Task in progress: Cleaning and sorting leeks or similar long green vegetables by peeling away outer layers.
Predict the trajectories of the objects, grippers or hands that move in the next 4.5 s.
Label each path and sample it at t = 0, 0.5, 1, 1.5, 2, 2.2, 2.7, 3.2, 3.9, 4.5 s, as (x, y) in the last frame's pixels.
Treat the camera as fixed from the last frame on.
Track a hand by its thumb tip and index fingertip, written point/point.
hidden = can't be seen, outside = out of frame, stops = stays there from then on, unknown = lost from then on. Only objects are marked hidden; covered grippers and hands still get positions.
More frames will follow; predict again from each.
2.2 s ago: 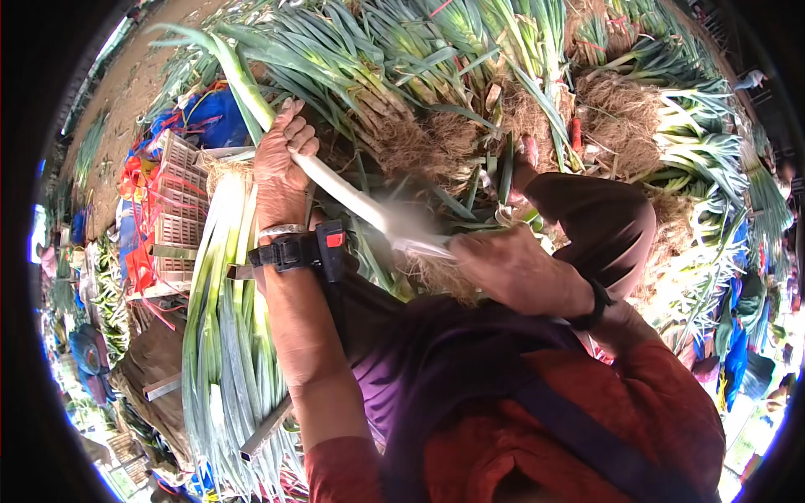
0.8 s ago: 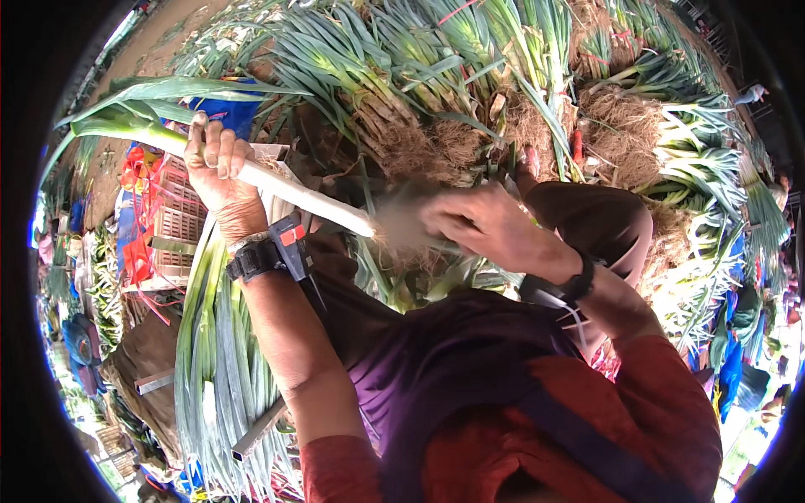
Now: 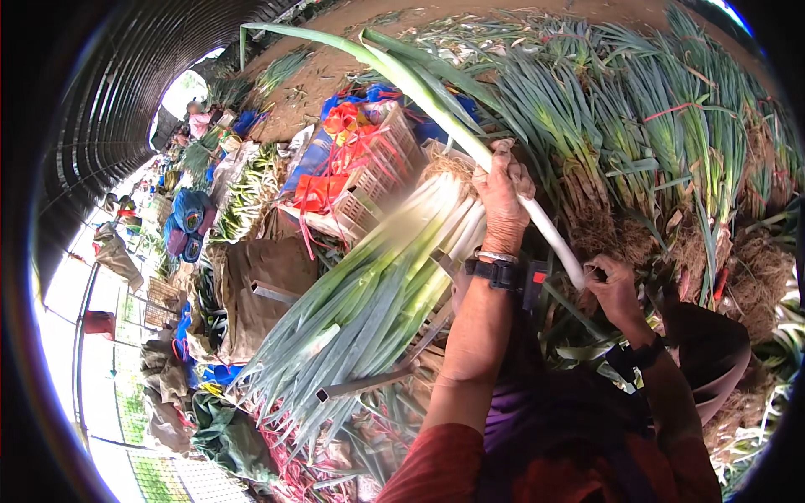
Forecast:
thick leek: (475, 151) (524, 145) (605, 215) (353, 214) (420, 281) (420, 287) (433, 287) (456, 249) hidden hidden
leek with curved white stalk: hidden hidden hidden hidden hidden hidden hidden hidden (586, 178) (594, 219)
left hand: (512, 151)/(512, 146) (536, 149)/(546, 156) (618, 213)/(607, 208) (307, 221)/(317, 201) (411, 328)/(407, 315) (400, 315)/(389, 295) (415, 326)/(397, 310) (405, 258)/(404, 251) (600, 197)/(596, 209) (579, 180)/(583, 189)
right hand: (585, 275)/(586, 275) (604, 296)/(599, 285) (568, 323)/(565, 327) (476, 196)/(467, 178) (496, 212)/(488, 208) (480, 234)/(470, 220) (475, 237)/(465, 226) (518, 247)/(511, 238) (584, 192)/(588, 186) (595, 267)/(590, 266)

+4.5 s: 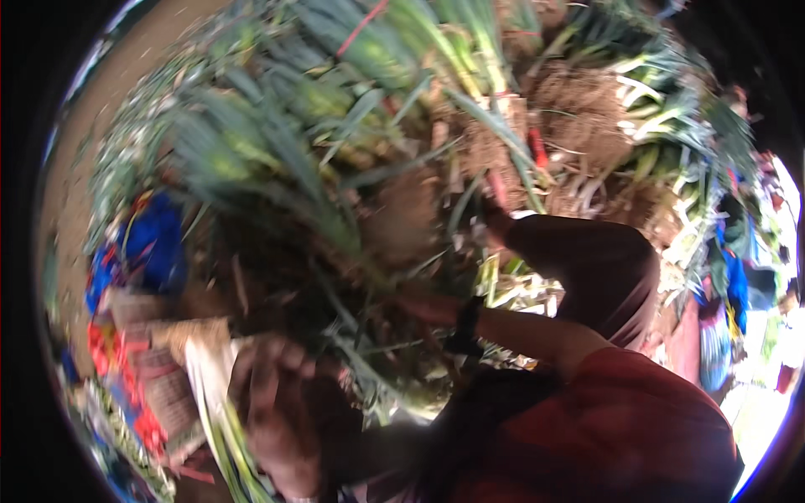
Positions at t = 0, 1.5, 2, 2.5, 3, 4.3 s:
leek with curved white stalk: (340, 245) (223, 308) (237, 260) (255, 262) (318, 154) (198, 327)
left hand: (259, 359)/(275, 351) (228, 325)/(233, 277) (295, 337)/(260, 330) (284, 317)/(251, 322) (348, 321)/(345, 309) (192, 365)/(212, 303)
right hand: (384, 297)/(379, 293) (387, 417)/(397, 410) (384, 374)/(386, 364) (384, 328)/(400, 299) (404, 256)/(419, 243) (352, 389)/(343, 363)

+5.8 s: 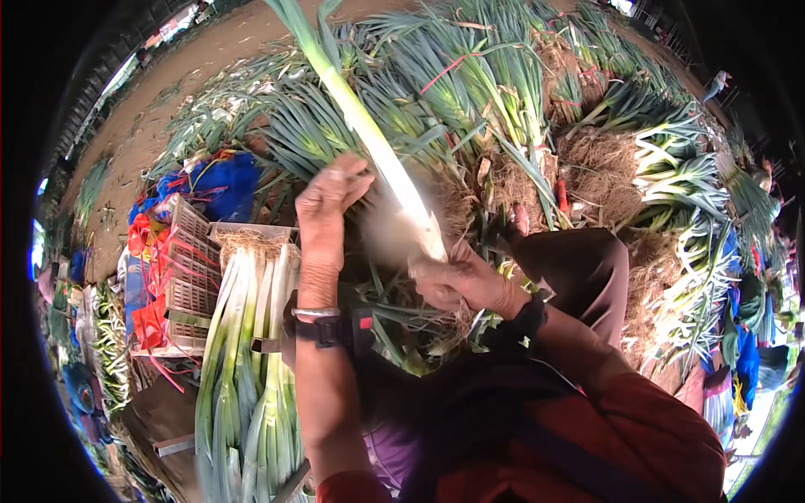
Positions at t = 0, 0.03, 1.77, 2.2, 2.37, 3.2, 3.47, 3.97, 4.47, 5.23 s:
leek with curved white stalk: (358, 119) (356, 117) (277, 188) (300, 191) (271, 203) (305, 186) (283, 202) (283, 211) (288, 218) (291, 230)
left hand: (357, 184)/(355, 161) (345, 170)/(345, 149) (268, 182)/(274, 151) (263, 181)/(281, 171) (244, 190)/(263, 178) (272, 189)/(279, 176) (252, 193)/(257, 185) (251, 185)/(264, 182) (259, 187)/(264, 183) (235, 198)/(254, 188)
right hand: (417, 274)/(413, 269) (419, 277)/(414, 272) (381, 289)/(397, 271) (404, 300)/(405, 290) (391, 321)/(389, 317) (438, 299)/(445, 290) (456, 332)/(464, 316) (400, 286)/(401, 259) (391, 290)/(394, 284) (475, 286)/(474, 282)

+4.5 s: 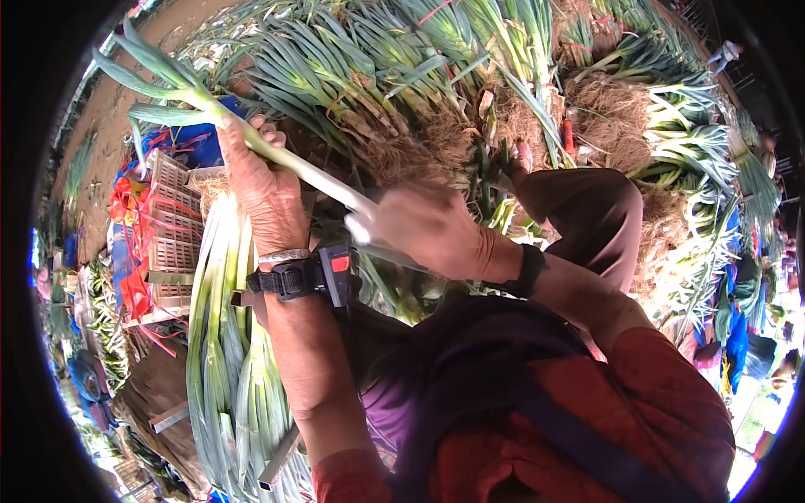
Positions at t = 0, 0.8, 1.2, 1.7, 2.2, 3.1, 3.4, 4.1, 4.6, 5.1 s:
leek with curved white stalk: (264, 148) (266, 161) (234, 164) (241, 177) (212, 184) (253, 166) (261, 186) (298, 155) (317, 160) (289, 154)
slender straight leek: hidden hidden hidden hidden (410, 106) (385, 147) (379, 152) (349, 152) (366, 157) (338, 142)
left hand: (232, 119)/(239, 115) (208, 137)/(229, 122) (188, 161)/(205, 144) (201, 164)/(212, 158) (185, 163)/(178, 148) (264, 150)/(286, 155) (281, 160)/(285, 150) (327, 124)/(326, 126) (343, 130)/(346, 134) (312, 117)/(308, 116)
right hand: (384, 226)/(387, 218) (484, 221)/(482, 217) (434, 244)/(414, 214) (379, 162)/(379, 167) (456, 152)/(457, 152) (423, 226)/(424, 216) (400, 182)/(395, 193) (418, 199)/(408, 185) (394, 190)/(385, 197) (420, 202)/(425, 184)

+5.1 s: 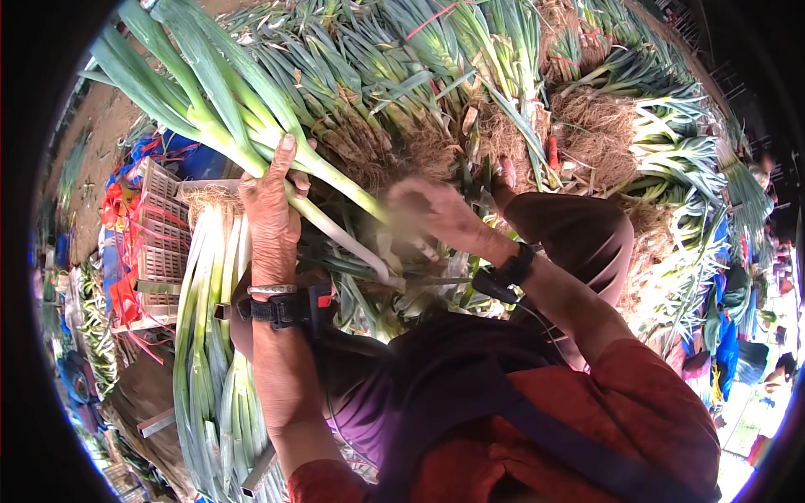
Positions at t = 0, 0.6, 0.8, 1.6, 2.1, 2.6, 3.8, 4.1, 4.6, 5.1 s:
leek with curved white stalk: (267, 176) (253, 179) (244, 188) (217, 210) (218, 211) (224, 202) (228, 205) (220, 213) (232, 195) (189, 222)
slender straight leek: (314, 163) (301, 174) (279, 167) (237, 182) (242, 177) (248, 176) (250, 183) (235, 194) (255, 172) (217, 197)
left hand: (288, 140)/(286, 138) (274, 140)/(275, 155) (245, 141)/(248, 154) (170, 182)/(176, 162) (193, 178)/(203, 178) (202, 179)/(211, 169) (228, 178)/(223, 161) (196, 190)/(194, 179) (247, 165)/(238, 152) (188, 180)/(191, 184)
right hand: (395, 222)/(400, 204) (383, 271)/(378, 271) (390, 247)/(397, 227) (398, 204)/(390, 186) (426, 175)/(419, 150) (396, 187)/(394, 161) (409, 151)/(402, 162) (468, 206)/(457, 193) (351, 190)/(347, 160) (490, 220)/(492, 209)

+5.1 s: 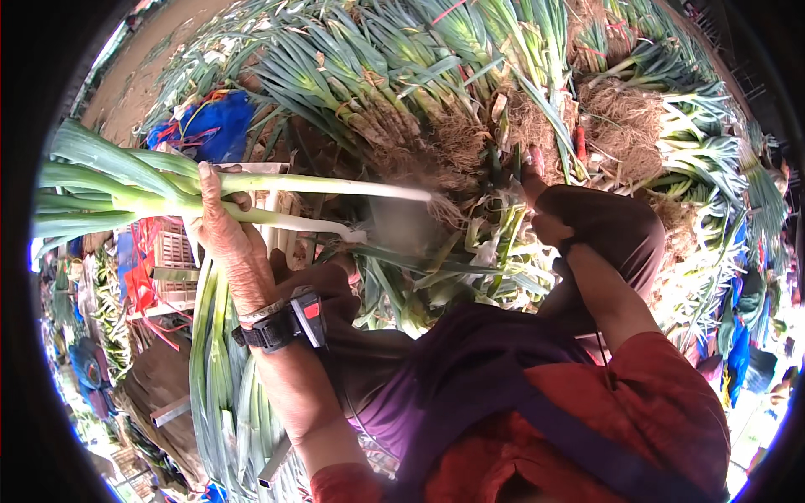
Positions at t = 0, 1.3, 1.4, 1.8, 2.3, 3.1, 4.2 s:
leek with curved white stalk: (208, 209) (318, 230) (350, 222) (413, 182) (756, 189) hidden hidden
slender straight leek: (239, 182) (325, 216) (363, 207) (426, 183) (760, 199) hidden hidden
left hand: (207, 165)/(210, 168) (207, 172)/(225, 152) (238, 138)/(264, 124) (277, 77)/(282, 74) (751, 296)/(742, 273) (693, 326)/(707, 283) (340, 163)/(359, 159)
right hand: (518, 209)/(520, 198) (550, 320)/(527, 328) (541, 331)/(530, 331) (558, 313)/(567, 289) (716, 225)/(716, 228) (673, 156)/(675, 153) (427, 196)/(426, 200)

